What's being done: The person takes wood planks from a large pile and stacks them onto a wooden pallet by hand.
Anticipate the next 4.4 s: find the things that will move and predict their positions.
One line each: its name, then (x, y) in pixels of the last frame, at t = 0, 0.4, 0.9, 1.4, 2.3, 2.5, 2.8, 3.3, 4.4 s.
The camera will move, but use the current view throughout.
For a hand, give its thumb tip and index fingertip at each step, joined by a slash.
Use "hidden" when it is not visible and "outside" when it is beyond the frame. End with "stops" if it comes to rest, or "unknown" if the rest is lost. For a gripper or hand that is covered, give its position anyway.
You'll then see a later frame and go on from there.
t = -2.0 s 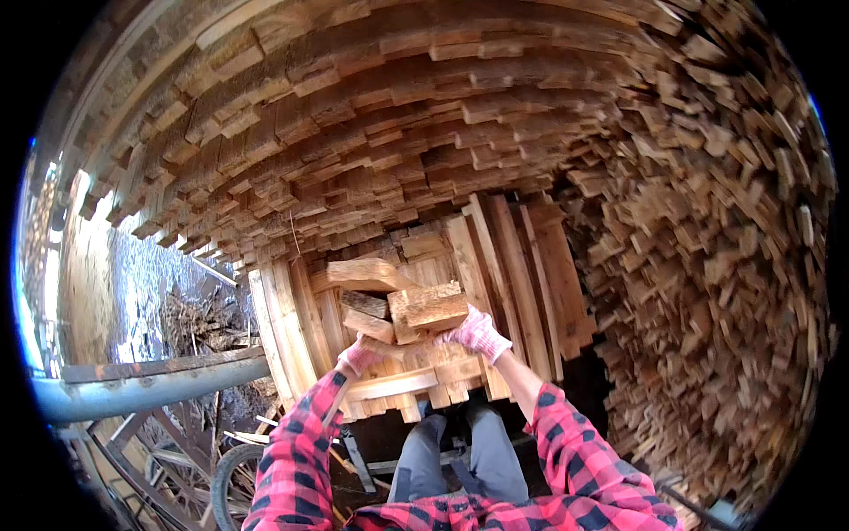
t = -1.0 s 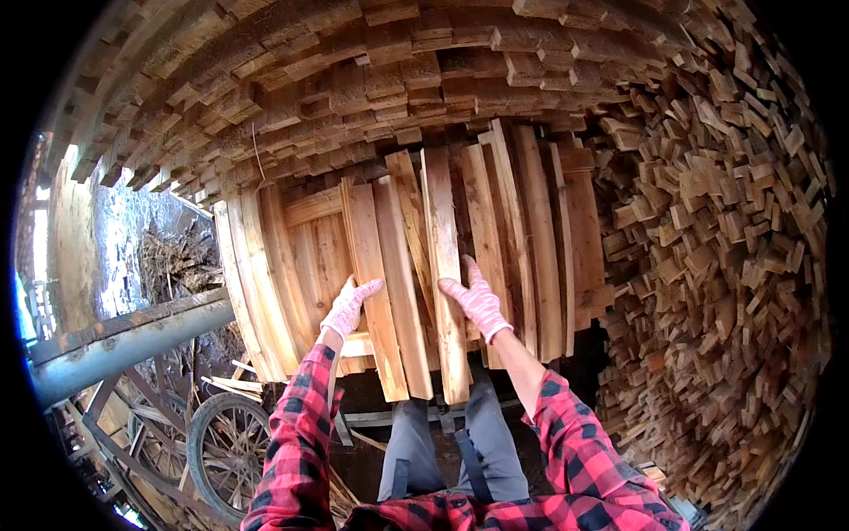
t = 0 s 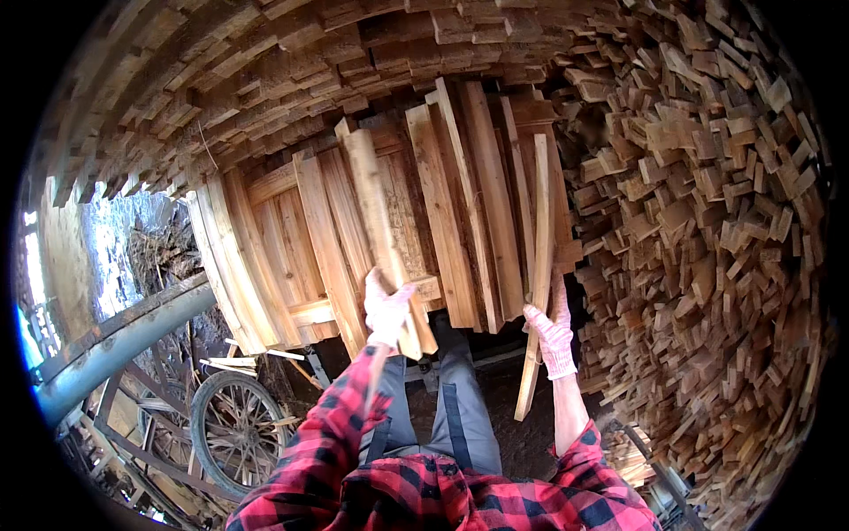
pale narrow wood plank: (541, 265) (449, 257) (402, 249) (567, 311) (395, 337) (378, 335) (354, 340) (349, 333) hidden
golden knotty wood plank: (374, 226) (374, 226) (374, 226) (561, 311) (383, 342) (366, 340) (342, 345) (334, 351) hidden
light wood plank: (382, 239) (309, 259) (322, 244) (336, 257) stops
thin wood slat: hidden hidden hidden (462, 235) (462, 235) (458, 224) (442, 234) (384, 325) hidden
tan wood plank: hidden hidden hidden (438, 224) (438, 224) (439, 222) (406, 226) stops
left hand: (411, 288)/(376, 271) (346, 300)/(312, 285) (353, 285)/(316, 272) (477, 210)/(450, 203) (362, 307)/(384, 299) (347, 314)/(373, 299) (326, 317)/(350, 303) (325, 291)/(351, 280) unknown
right hand: (526, 312)/(554, 276) (442, 301)/(470, 254) (392, 278)/(424, 237) (548, 360)/(560, 319) (413, 359)/(426, 328) (479, 323)/(495, 326) (434, 336)/(453, 317) (413, 453)/(443, 403) unknown

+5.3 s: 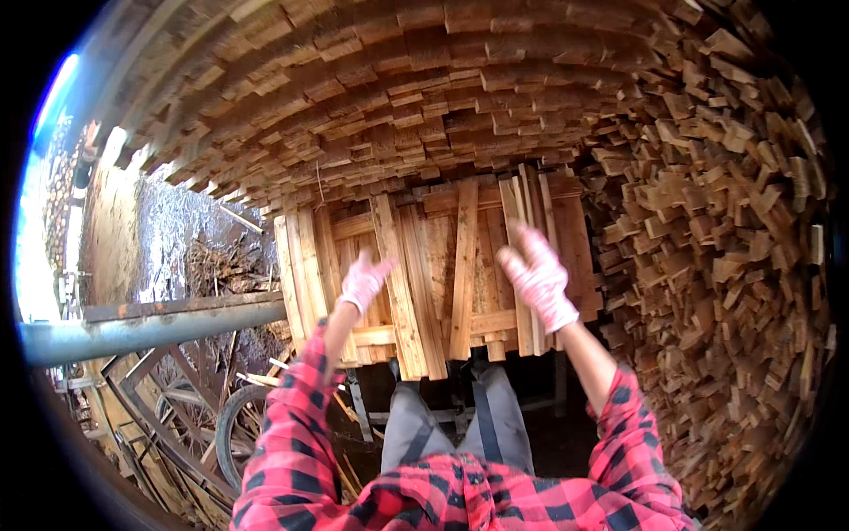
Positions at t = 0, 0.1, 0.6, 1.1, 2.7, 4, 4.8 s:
light wood plank: (398, 285) (398, 285) (386, 288) (349, 280) (336, 281) stops
reddish wood plank: (422, 292) (422, 292) (422, 292) (422, 292) (404, 274) (383, 270) (383, 270)
pinkish wood plank: (423, 272) (423, 272) (423, 272) (423, 272) (423, 264) (401, 269) (401, 269)
tan wood plank: (464, 269) (464, 269) (464, 269) (464, 269) (464, 269) (509, 259) (483, 267)
brown knotty wood plank: hidden hidden hidden hidden (546, 261) (546, 261) (549, 235)
left hand: (401, 252)/(370, 243) (406, 268)/(374, 263) (393, 285)/(377, 279) (293, 285)/(284, 282) (402, 289)/(396, 278) (527, 252)/(514, 249) (480, 257)/(471, 252)
right hand: (504, 251)/(519, 217) (477, 275)/(491, 250) (386, 300)/(401, 280) (339, 295)/(353, 272) (412, 276)/(432, 267) (566, 260)/(584, 238) (539, 267)/(557, 238)

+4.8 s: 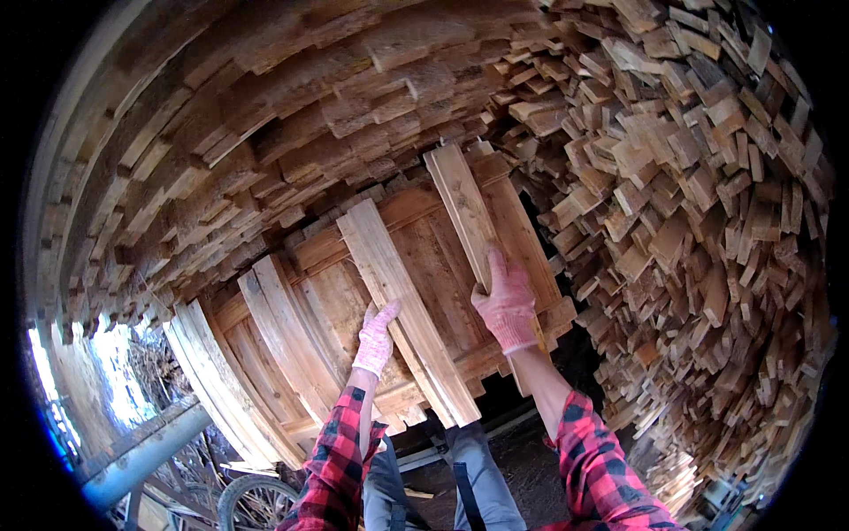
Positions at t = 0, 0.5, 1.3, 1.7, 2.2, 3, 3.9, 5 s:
reddish wood plank: (285, 345) (285, 345) (313, 358) (308, 357) (309, 359) (293, 366) (293, 366) hidden
pinkish wood plank: (305, 339) (305, 339) (353, 335) (363, 330) (362, 329) (362, 329) (362, 329) hidden
tan wood plank: (402, 312) (405, 310) (352, 338) (353, 334) (353, 335) (335, 341) (308, 357) hidden
brown knotty wood plank: (478, 246) (434, 299) (373, 324) (386, 318) (377, 321) (354, 330) (325, 348) hidden
left hand: (392, 303)/(383, 293) (407, 289)/(399, 282) (309, 354)/(296, 345) (358, 345)/(314, 321) (304, 358)/(291, 349) (217, 388)/(202, 388) (232, 417)/(215, 427) (298, 420)/(329, 424)
right hand: (475, 294)/(490, 248) (425, 320)/(447, 297) (352, 355)/(390, 314) (368, 345)/(399, 310) (354, 355)/(395, 311) (337, 358)/(361, 335) (322, 367)/(350, 344) (363, 460)/(369, 465)

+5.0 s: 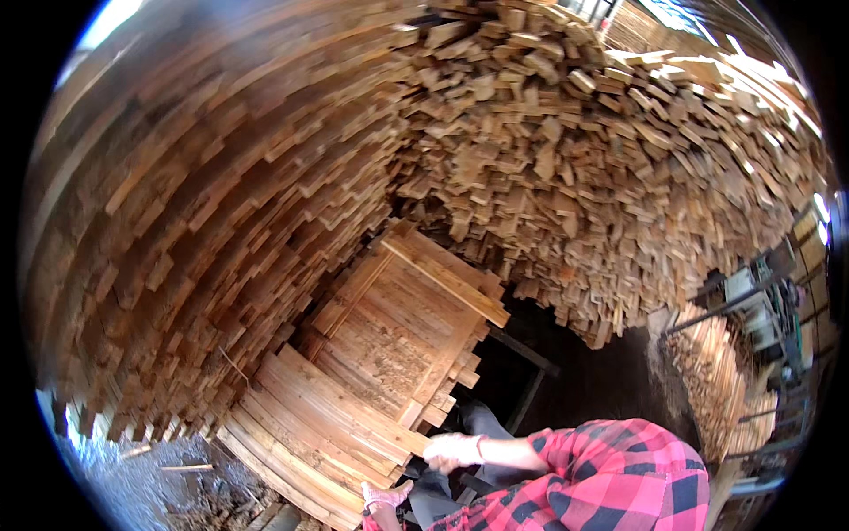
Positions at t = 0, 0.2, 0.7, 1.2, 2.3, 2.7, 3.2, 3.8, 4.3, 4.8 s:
narrow golden wood plank: (446, 280) (446, 280) (400, 305) (357, 388) hidden hidden hidden hidden hidden hidden
wide pale wood plank: hidden hidden hidden hidden (542, 16) outside (572, 71) (492, 112) (374, 251) (387, 253)
brown wood plank: hidden hidden hidden hidden hidden hidden (614, 50) (532, 79) (408, 210) (395, 210)
left hand: (362, 470)/(387, 467) (371, 452)/(373, 451) (392, 443)/(335, 445) (379, 413)/(326, 408) (432, 341)/(413, 338) (469, 220)/(465, 223) (549, 78)/(544, 89) (498, 194)/(466, 166) (392, 253)/(344, 236) (393, 258)/(350, 243)
right hand: (426, 452)/(433, 454) (452, 365)/(457, 353) (418, 330)/(410, 301) (350, 400)/(349, 375) (536, 32)/(539, 11) (552, 16)/(548, 2) (611, 125)/(617, 81) (506, 167)/(504, 141) (408, 274)/(386, 245) (423, 249)/(413, 213)

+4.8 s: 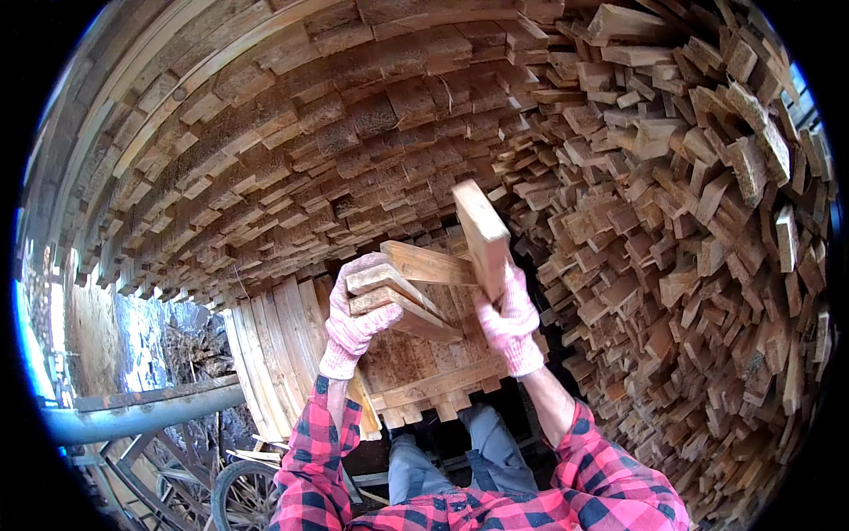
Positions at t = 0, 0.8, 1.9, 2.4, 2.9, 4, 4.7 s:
wide pale wood plank: (398, 303) (357, 284) (319, 387) (327, 384) (339, 374) hidden hidden
brown wood plank: (431, 265) (409, 271) (443, 319) (357, 329) (368, 342) hidden hidden
left hand: (403, 311)/(379, 257) (370, 297)/(360, 285) (293, 358)/(319, 362) (305, 346)/(322, 349) (308, 347)/(326, 352) (364, 350)/(345, 321) (474, 363)/(472, 332)
right hand: (477, 298)/(489, 256) (433, 312)/(436, 267) (394, 333)/(401, 303) (344, 342)/(367, 319) (355, 352)/(370, 327) (432, 334)/(461, 296) unknown

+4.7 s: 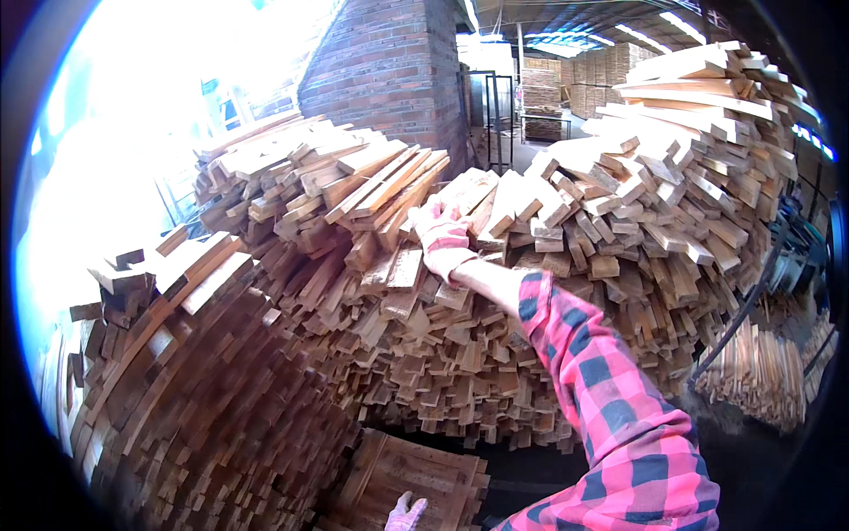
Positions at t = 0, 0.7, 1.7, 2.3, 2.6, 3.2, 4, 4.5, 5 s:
long light wood plank: (444, 212) (456, 326) (394, 530) (407, 510) outside outside stops
orange-brown wood plank: hidden hidden (385, 501) (366, 495) (366, 518) (358, 530) stops
reddish-brown wood plank: hidden (508, 299) (402, 487) (422, 475) (419, 471) (418, 470) (408, 468) (370, 504) (365, 525)
slim brown wood plank: hidden hidden (434, 503) (417, 483) (416, 480) (422, 482) (414, 477) (413, 475) (406, 468)
left hand: (423, 502)/(409, 492) (417, 312)/(474, 301) (414, 528)/(396, 514) (401, 508)/(403, 505) outside outside outside outside outside
right hand: (425, 227)/(418, 205) (494, 463)/(468, 422) (426, 515)/(400, 483) (422, 477)/(420, 474) (421, 485)/(418, 454) outside/(374, 530) (416, 479)/(412, 455) (402, 523)/(395, 505) (414, 491)/(412, 468)

